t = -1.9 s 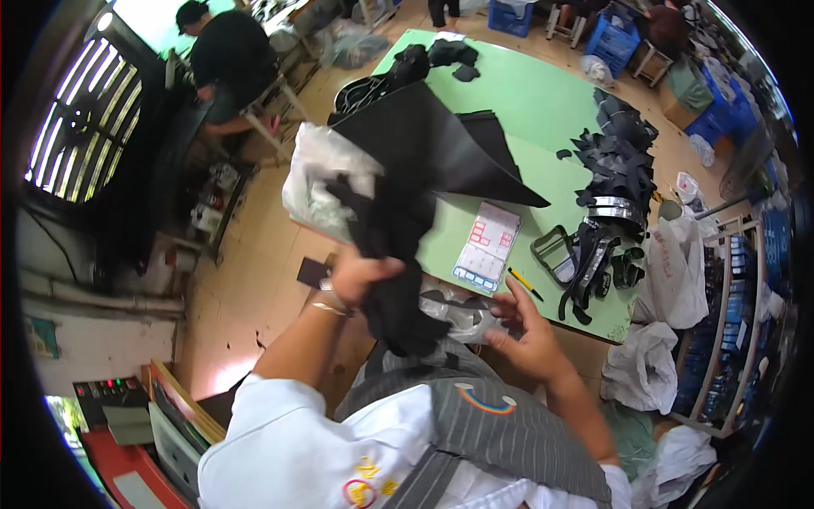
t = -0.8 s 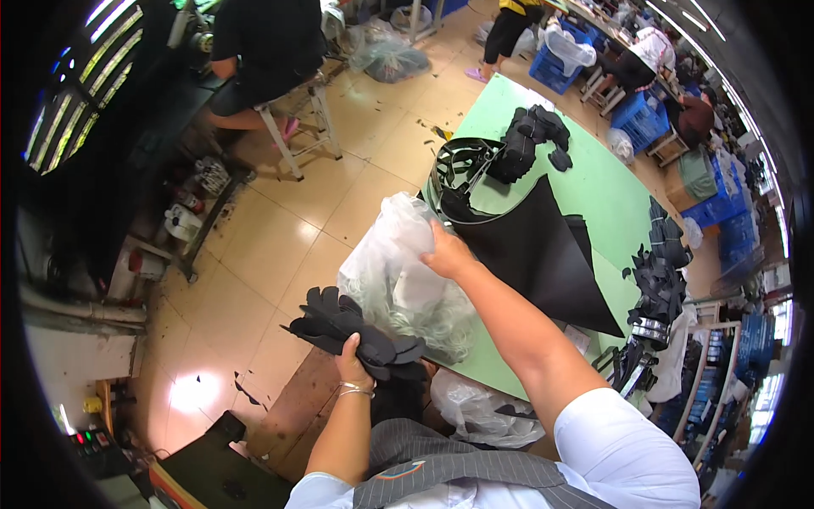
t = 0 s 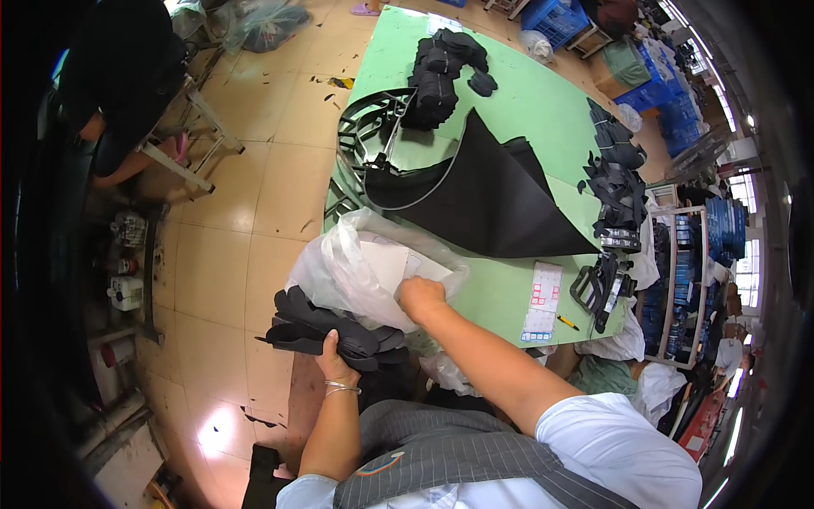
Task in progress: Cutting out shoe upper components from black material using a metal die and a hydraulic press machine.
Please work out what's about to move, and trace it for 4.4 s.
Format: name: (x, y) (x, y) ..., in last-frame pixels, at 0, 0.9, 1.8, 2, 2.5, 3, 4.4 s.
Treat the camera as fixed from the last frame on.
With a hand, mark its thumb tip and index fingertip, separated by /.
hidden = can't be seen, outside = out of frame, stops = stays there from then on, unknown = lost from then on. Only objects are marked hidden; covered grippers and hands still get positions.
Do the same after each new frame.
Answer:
bundle of black cut pieces: (333, 332) (326, 356) (604, 460) (596, 430) (557, 406) (557, 392) (658, 324)
translucent white plastic bag: (369, 271) (416, 301) stops
thin rubber band: hidden (444, 257) hidden hidden (564, 430) (540, 403) (598, 285)
black rectangular material sheet: (490, 204) (490, 204) (490, 204) (490, 204) (490, 204) (490, 204) (547, 195)
left hand: (336, 334)/(332, 323) (302, 342)/(316, 333) (556, 481)/(587, 428) (570, 435)/(572, 392) (541, 405)/(548, 385) (530, 396)/(534, 355) (528, 260)/(540, 265)
right hand: (411, 293)/(413, 291) (453, 263)/(453, 268) (577, 401)/(576, 387) (595, 410)/(589, 418) (569, 479)/(564, 446) (557, 424)/(571, 414) (496, 444)/(497, 437)

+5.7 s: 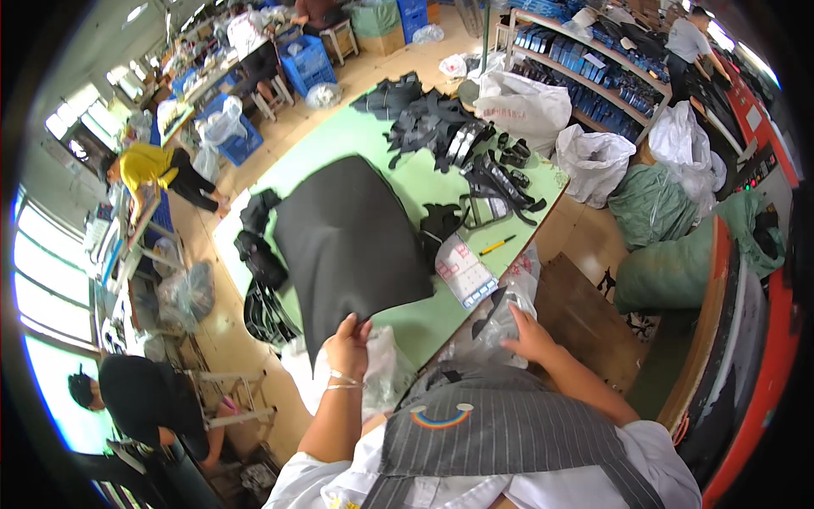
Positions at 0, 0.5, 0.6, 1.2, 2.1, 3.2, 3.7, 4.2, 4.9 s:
black rectangular material sheet: (350, 248) (401, 292) (401, 299) (394, 270) (391, 267) hidden hidden hidden hidden
large black sheet with scalloped edge: hidden hidden hidden hidden hidden (686, 463) (686, 463) (688, 467) (695, 430)
curved metal cutting die: hidden hidden hidden hidden hidden (694, 471) (692, 480) outside outside
left hand: (349, 315)/(350, 317) (367, 364)/(374, 360) (364, 379)/(372, 376) (317, 324)/(312, 315) (382, 297)/(394, 299) (577, 275)/(575, 251) (690, 416)/(702, 414) (692, 446)/(692, 459) (724, 315)/(731, 316)
right hand: (503, 346)/(512, 305) (477, 278)/(480, 243) (474, 281)/(469, 252) (476, 287)/(472, 291) (449, 281)/(464, 268) (666, 462)/(676, 458) (671, 478)/(672, 494) outside outside

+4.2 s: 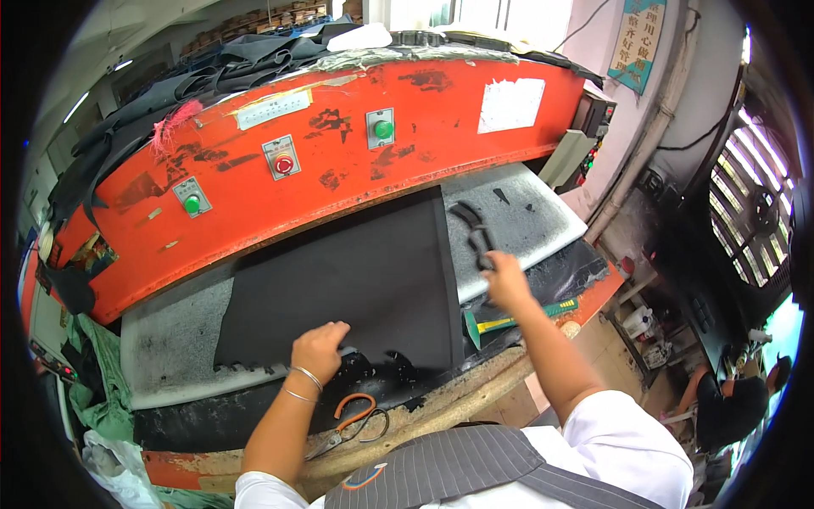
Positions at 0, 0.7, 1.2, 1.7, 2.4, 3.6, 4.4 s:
large black sheet with scalloped edge: (343, 293) (336, 396) (330, 422) (302, 414) (298, 415) (289, 402) (269, 335)
curved metal cutting die: (478, 242) (539, 261) stops
left hand: (337, 345)/(346, 327) outside outside (226, 481)/(202, 468) (268, 503)/(267, 494) outside/(258, 503) (211, 402)/(197, 407)
right hand: (483, 275)/(487, 256) (448, 307)/(457, 301) (426, 315)/(416, 315) unknown

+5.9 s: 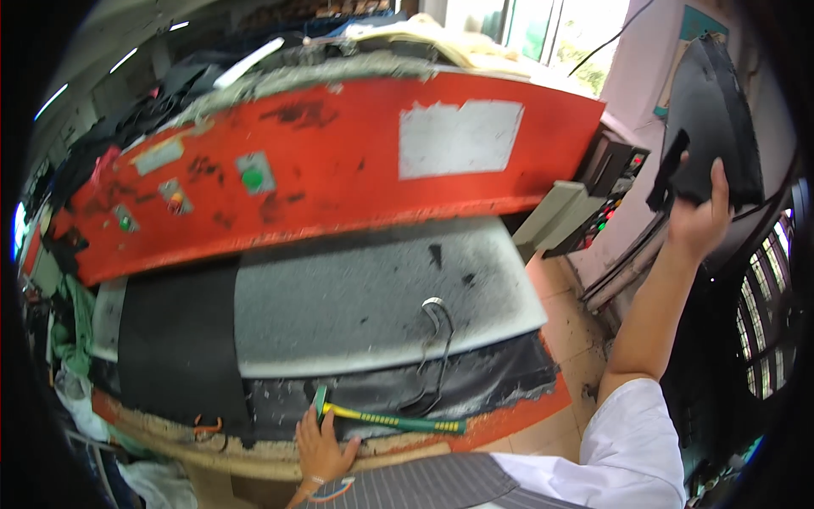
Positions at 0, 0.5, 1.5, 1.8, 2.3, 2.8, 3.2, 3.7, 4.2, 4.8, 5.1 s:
curved metal cutting die: (435, 354) (435, 354) (435, 354) (435, 354) (435, 354) (428, 361) (433, 371) (436, 361) (433, 360) (338, 314) (323, 307)
small folded stack of black material: (706, 127) (282, 353) (317, 321) (311, 342) (276, 346) (294, 357) (345, 315) (315, 321) (325, 305) stops
left hand: (354, 442)/(325, 414) (337, 443)/(314, 418) (307, 400)/(317, 393) (309, 363)/(327, 365) (263, 381)/(273, 355) (283, 360)/(293, 318) (326, 315)/(337, 282) (293, 318)/(299, 319) (327, 353)/(327, 346) (298, 330)/(291, 315) (300, 331)/(283, 308)
right hand: (711, 164)/(710, 150) (298, 374)/(292, 324) (339, 321)/(363, 284) (310, 323)/(343, 294) (297, 398)/(289, 339) (423, 364)/(441, 336) (435, 382)/(463, 355) (434, 383)/(453, 358) (448, 377)/(424, 369) (358, 342)/(348, 299) (330, 329)/(328, 291)

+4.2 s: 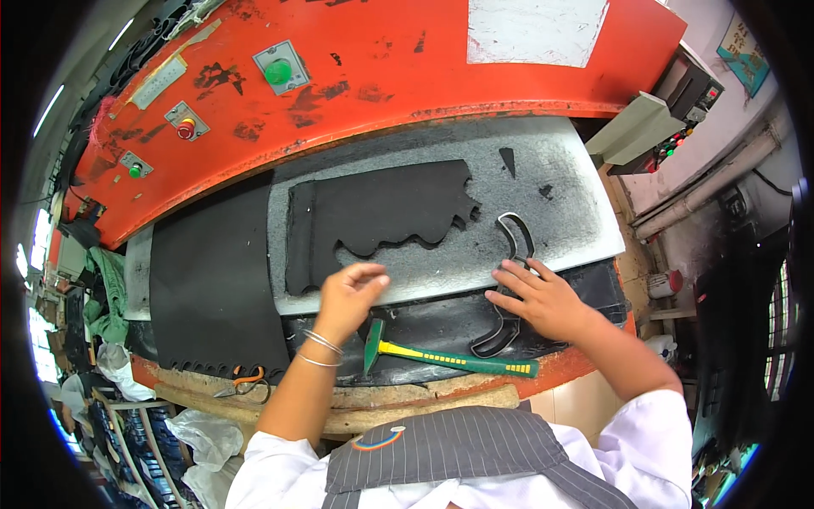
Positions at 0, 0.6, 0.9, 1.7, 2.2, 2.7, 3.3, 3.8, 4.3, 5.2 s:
curved metal cutting die: (509, 282) (404, 222) (380, 214) (379, 219) (384, 217) (381, 213) (381, 213) (384, 212) (391, 200) hidden
left hand: (377, 273)/(377, 263) (341, 245)/(332, 228) (343, 247)/(321, 219) (335, 245)/(309, 213) (336, 245)/(309, 211) (331, 243)/(310, 211) (338, 244)/(315, 209) (342, 241)/(314, 211) (349, 236)/(314, 204) (73, 323)/(67, 343)
right hand: (522, 304)/(495, 292) (418, 258)/(406, 202) (381, 241)/(377, 195) (436, 227)/(451, 178) (440, 229)/(450, 181) (441, 219)/(451, 177) (439, 221)/(451, 177) (442, 220)/(449, 179) (450, 210)/(465, 168) (242, 358)/(244, 349)

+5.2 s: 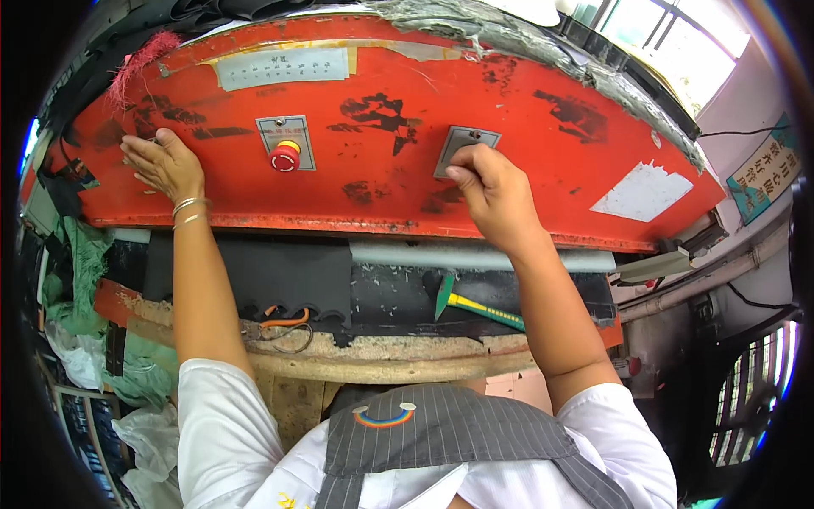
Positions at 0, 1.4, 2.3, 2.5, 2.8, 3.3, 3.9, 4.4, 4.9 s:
green and yellow hammer: (483, 308) (483, 308) (483, 308) (483, 308) (483, 308) (483, 308) (483, 308) (499, 366) (515, 360)
left hand: (165, 127)/(125, 142) (408, 399)/(402, 396) (429, 392)/(420, 380) (433, 399)/(422, 391) (436, 397)/(425, 394) (408, 369)/(404, 370) (175, 147)/(147, 173) (468, 429)/(457, 423) (461, 430)/(444, 430)
right hand: (452, 174)/(459, 167) (453, 412)/(456, 392) (682, 258)/(688, 256) (678, 254)/(684, 252) (679, 260)/(684, 257) (688, 261)/(692, 262) (467, 196)/(487, 188) (531, 384)/(540, 361) (548, 388)/(556, 379)

